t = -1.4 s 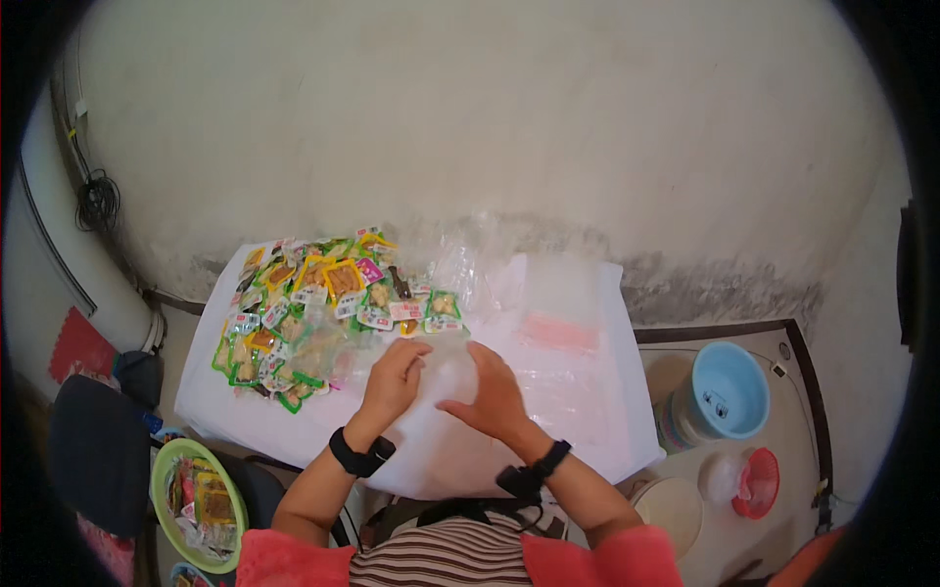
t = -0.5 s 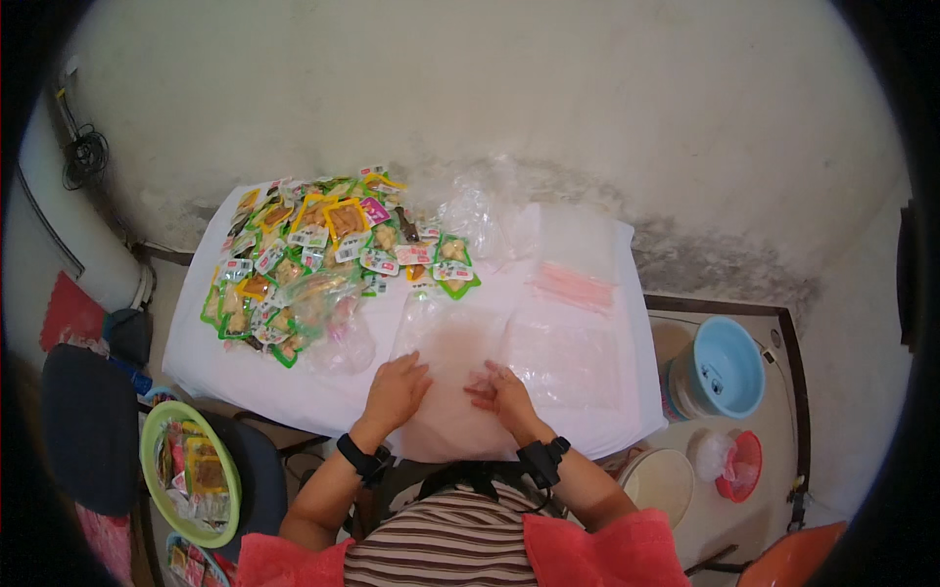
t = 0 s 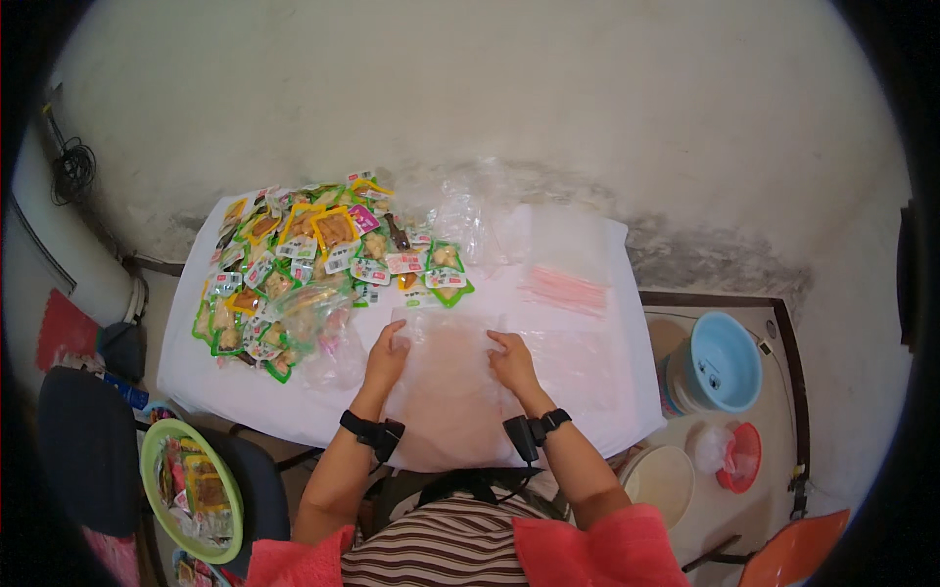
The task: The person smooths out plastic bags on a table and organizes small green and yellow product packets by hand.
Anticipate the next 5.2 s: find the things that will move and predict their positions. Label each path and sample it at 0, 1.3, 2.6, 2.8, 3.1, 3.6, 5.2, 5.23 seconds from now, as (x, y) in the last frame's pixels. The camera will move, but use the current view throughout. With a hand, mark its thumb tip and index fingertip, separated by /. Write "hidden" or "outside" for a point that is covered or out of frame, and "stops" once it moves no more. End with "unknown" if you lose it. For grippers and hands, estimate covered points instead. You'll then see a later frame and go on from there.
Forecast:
clear zip plastic bag: (449, 357) (556, 367) (561, 365) (565, 370) stops
left hand: (407, 347)/(401, 323) (505, 373)/(504, 341) unknown
right hand: (483, 354)/(490, 329) (593, 373)/(603, 353) (586, 356)/(604, 332) (533, 375)/(548, 345) unknown

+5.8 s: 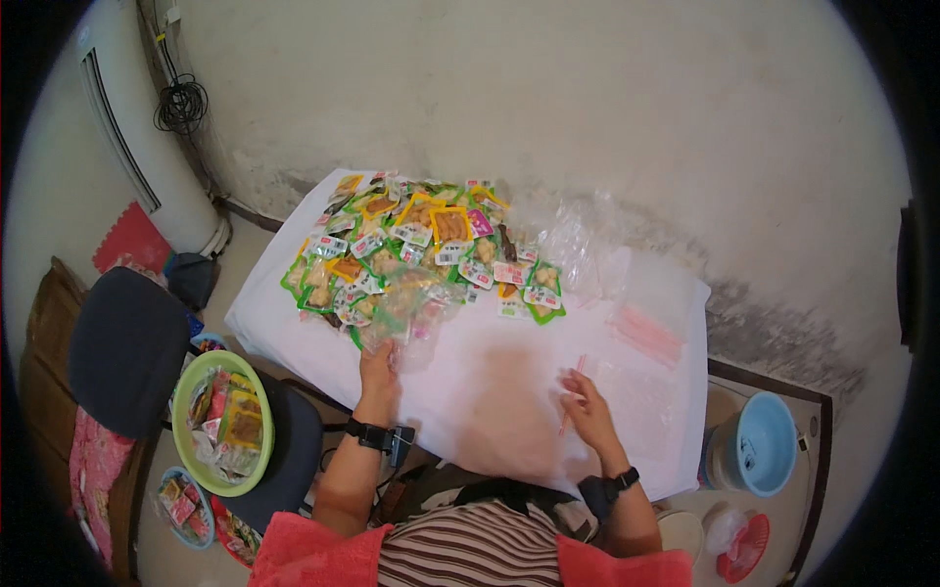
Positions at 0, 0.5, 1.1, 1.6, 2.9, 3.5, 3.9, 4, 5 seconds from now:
clear zip plastic bag: (407, 317) (483, 372) (506, 375) (518, 373) (491, 379) (491, 394) (484, 375) (484, 368) (480, 377)
left hand: (388, 336)/(380, 328) (452, 368)/(459, 371) (450, 321)/(459, 321) (453, 343)/(456, 347) (474, 305)/(472, 296) (449, 350)/(438, 351) (436, 325)/(430, 316) (435, 321)/(429, 307) (428, 378)/(425, 347)
right hand: (560, 396)/(571, 369) (515, 356)/(519, 345) (574, 369)/(560, 369) (598, 372)/(584, 370) (557, 374)/(554, 374) (542, 354)/(552, 356) (548, 341)/(549, 338) (547, 339)/(549, 333) (540, 377)/(550, 351)

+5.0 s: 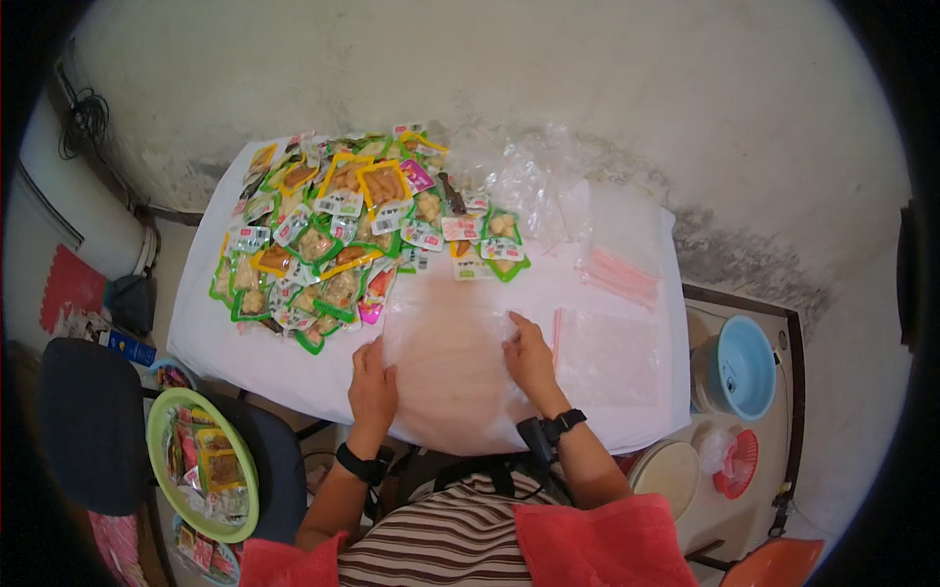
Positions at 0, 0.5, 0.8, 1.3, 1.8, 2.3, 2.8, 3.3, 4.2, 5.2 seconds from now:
clear zip plastic bag: (448, 360) (452, 355) (451, 355) (460, 358) (462, 364) (622, 364) (623, 356) (614, 354) (624, 361) (611, 362)
left hand: (389, 366)/(377, 334) (478, 395)/(479, 356) (472, 386)/(470, 348) (425, 346)/(415, 311) (381, 345)/(388, 336) (537, 345)/(548, 321) (560, 357)/(570, 322) (560, 369)/(568, 330) unknown
right hand: (510, 338)/(516, 309) (472, 341)/(477, 309) (477, 339)/(491, 300) (478, 363)/(491, 326) (503, 349)/(497, 332) (644, 351)/(642, 338) (633, 364)/(632, 348) (582, 345)/(604, 318) (589, 390)/(614, 363) (599, 384)/(620, 358)

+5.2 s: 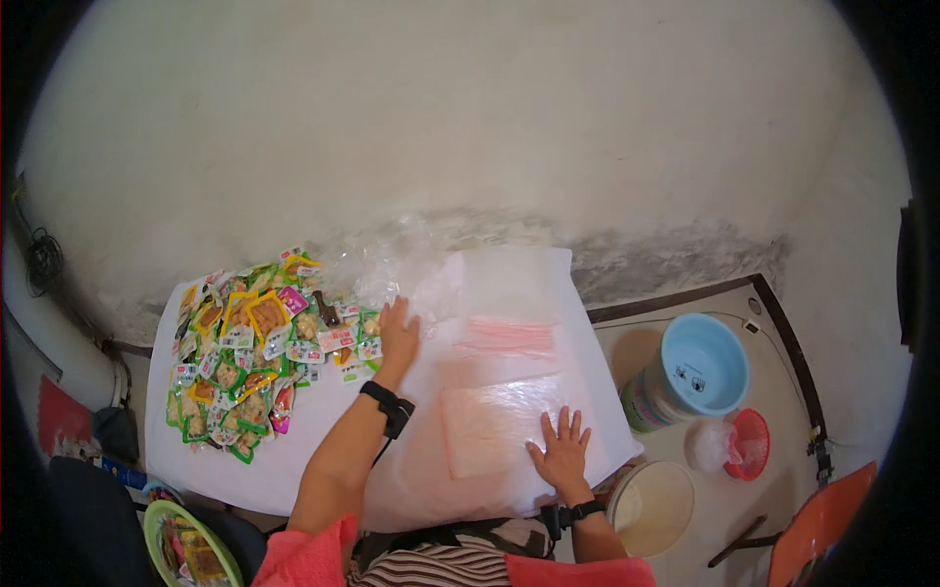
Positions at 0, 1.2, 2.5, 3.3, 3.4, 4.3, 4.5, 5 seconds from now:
clear zip plastic bag: (394, 286) (350, 431) (344, 438) (365, 460) (365, 458) (365, 439) (362, 439) (372, 440)
left hand: (417, 317)/(406, 298) (298, 447)/(284, 429) (284, 397)/(284, 394) (325, 479)/(310, 471) (325, 479)/(310, 471) (343, 460)/(333, 428) stops
right hand: (529, 443)/(546, 413) (412, 429)/(405, 431) (413, 418)/(411, 421) (376, 396)/(381, 390) (374, 396)/(380, 390) (409, 390)/(408, 382) (384, 409)/(376, 393) (397, 414)/(408, 380)

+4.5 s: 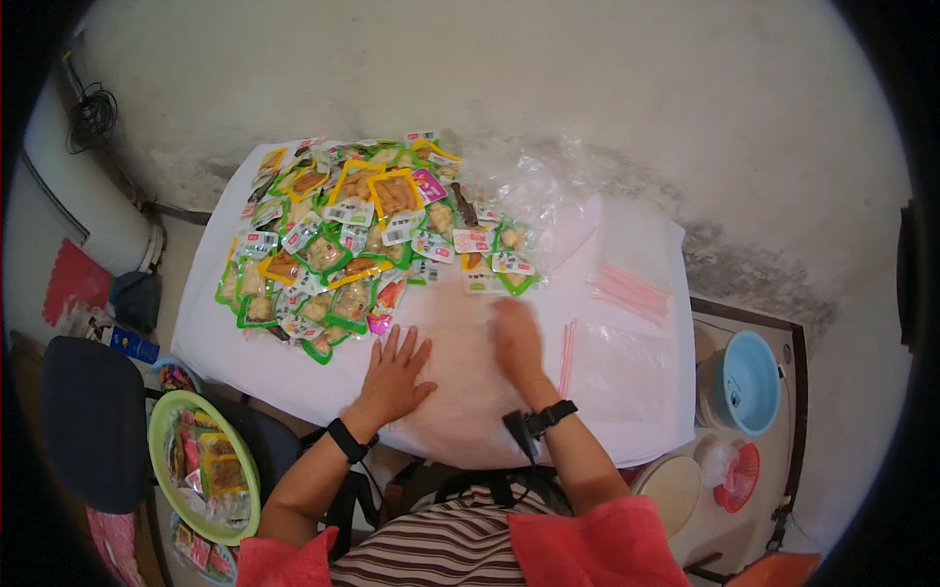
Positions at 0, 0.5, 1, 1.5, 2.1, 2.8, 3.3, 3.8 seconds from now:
clear zip plastic bag: (452, 360) (460, 363) (453, 388) (444, 379) (566, 378) (599, 372) (591, 368) (594, 376)
left hand: (430, 384)/(426, 342) (429, 384)/(422, 340) (445, 410)/(443, 365) (386, 371)/(381, 355) (496, 347)/(502, 316) (573, 373)/(587, 336) (572, 384)/(581, 342) (573, 382)/(582, 341)
right hand: (486, 331)/(484, 312) (492, 339)/(511, 304) (475, 403)/(483, 359) (497, 350)/(494, 324) (636, 357)/(638, 337) (622, 359)/(633, 339) (600, 353)/(622, 330) (593, 393)/(617, 366)

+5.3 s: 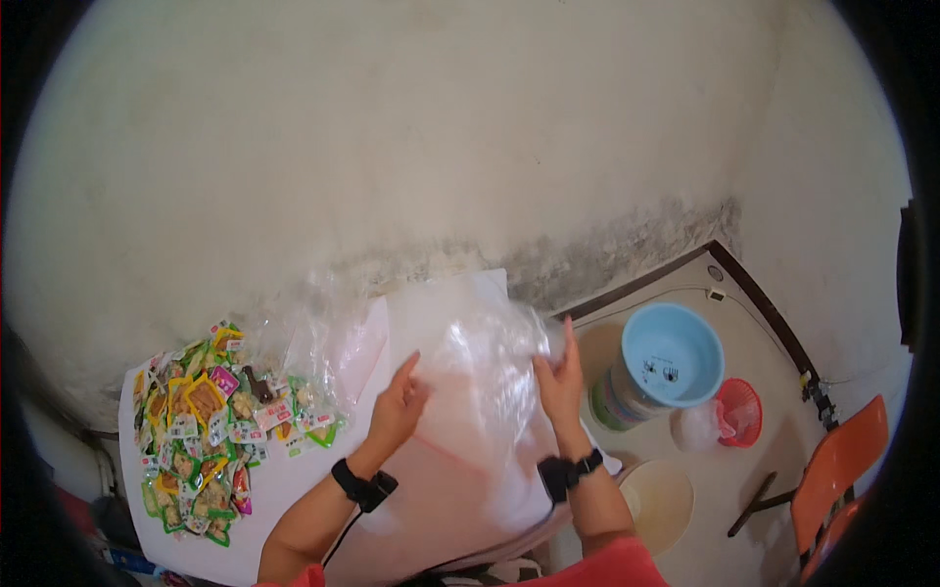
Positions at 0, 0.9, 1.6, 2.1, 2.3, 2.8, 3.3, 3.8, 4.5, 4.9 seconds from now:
clear zip plastic bag: (482, 384) (439, 338) (437, 346) stops
clear zip plastic bag: hidden (298, 367) (298, 366) (382, 474) (393, 473) (406, 494) (401, 497) (369, 479) (368, 465) (401, 468)
left hand: (425, 391)/(416, 355) (415, 360)/(412, 338) (316, 395)/(307, 390) (343, 484)/(358, 479) (330, 479)/(344, 476) (334, 476)/(334, 471) (347, 476)/(349, 469) (346, 495)/(334, 479) (306, 478)/(315, 472) (325, 473)/(331, 471)
right hand: (537, 358)/(566, 321) (446, 333)/(456, 307) (455, 418)/(454, 400) (417, 434)/(403, 430) (426, 456)/(428, 457) (458, 459)/(460, 464) (363, 478)/(350, 473) (377, 424)/(377, 426) (404, 417)/(403, 419) (456, 416)/(453, 412)

